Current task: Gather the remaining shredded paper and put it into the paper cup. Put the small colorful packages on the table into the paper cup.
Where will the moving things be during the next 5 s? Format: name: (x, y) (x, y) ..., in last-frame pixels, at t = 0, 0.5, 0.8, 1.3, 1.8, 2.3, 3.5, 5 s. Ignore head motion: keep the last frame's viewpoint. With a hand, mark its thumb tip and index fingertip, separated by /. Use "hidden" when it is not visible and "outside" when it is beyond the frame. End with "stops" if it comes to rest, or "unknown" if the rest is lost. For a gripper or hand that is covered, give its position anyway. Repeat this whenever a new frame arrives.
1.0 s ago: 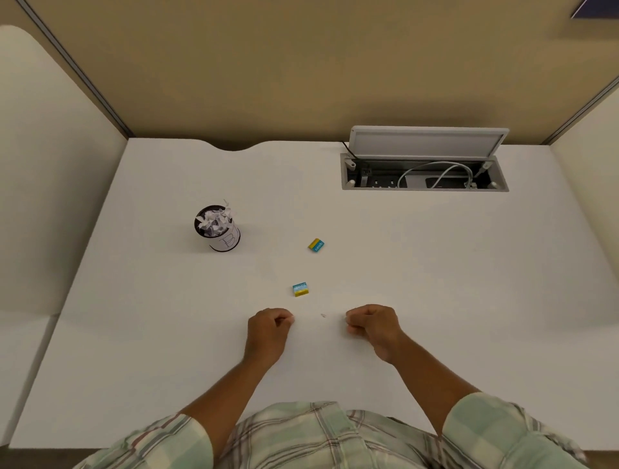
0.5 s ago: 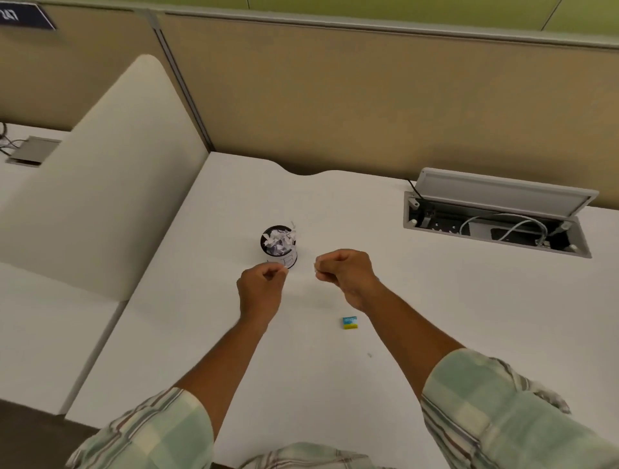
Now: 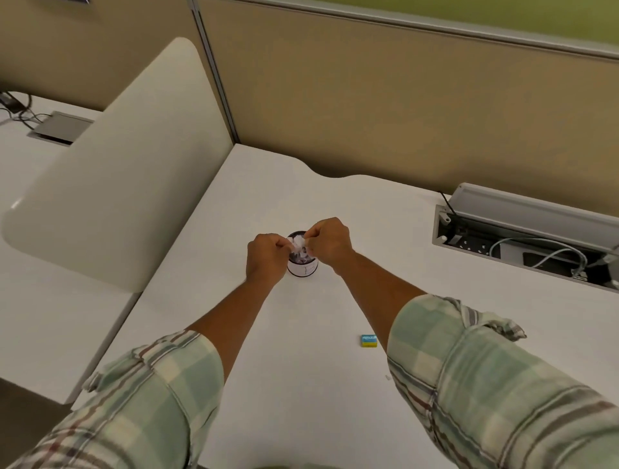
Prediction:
small blue and yellow package: (368, 340) (368, 340) (368, 340) (368, 340) (368, 340) (368, 340) (368, 340) (308, 274)
small blue and yellow package: (393, 297) (393, 297) (393, 297) (393, 297) (393, 297) (393, 297) (393, 297) (353, 267)
pinch of shredded white paper: (302, 239) (325, 240) hidden hidden hidden hidden hidden hidden
left hand: (289, 249)/(292, 250) (295, 250)/(300, 246) (340, 293)/(340, 287) (358, 350)/(354, 328) (352, 353)/(343, 318) (349, 349)/(340, 314) (363, 346)/(350, 317) (308, 280)/(307, 279)
right hand: (314, 244)/(308, 242) (336, 242)/(335, 240) (384, 292)/(386, 293) (390, 381)/(395, 377) (393, 370)/(393, 375) (332, 266)/(331, 270) (407, 288)/(409, 290) (360, 270)/(359, 270)

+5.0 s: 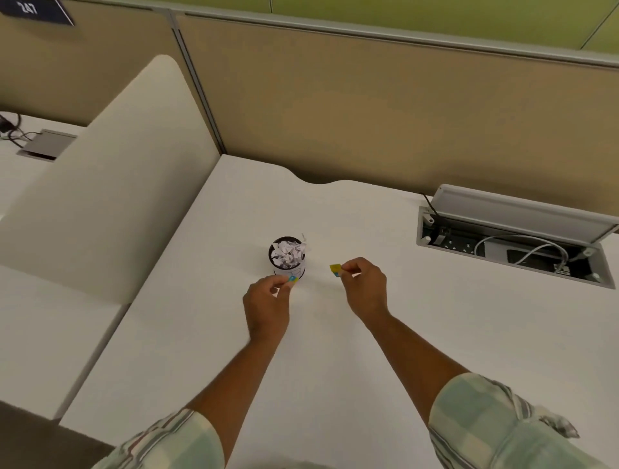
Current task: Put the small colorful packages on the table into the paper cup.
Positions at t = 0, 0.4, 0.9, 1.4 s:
small blue and yellow package: (292, 278) (279, 245) (281, 252) (283, 253)
small blue and yellow package: (337, 270) (300, 242) (292, 250) (290, 254)
left hand: (291, 285)/(291, 283) (275, 250)/(275, 248) (279, 257)/(276, 253) (279, 254)/(276, 253)
right hand: (343, 272)/(342, 272) (309, 242)/(306, 245) (299, 244)/(298, 245) (300, 245)/(297, 248)

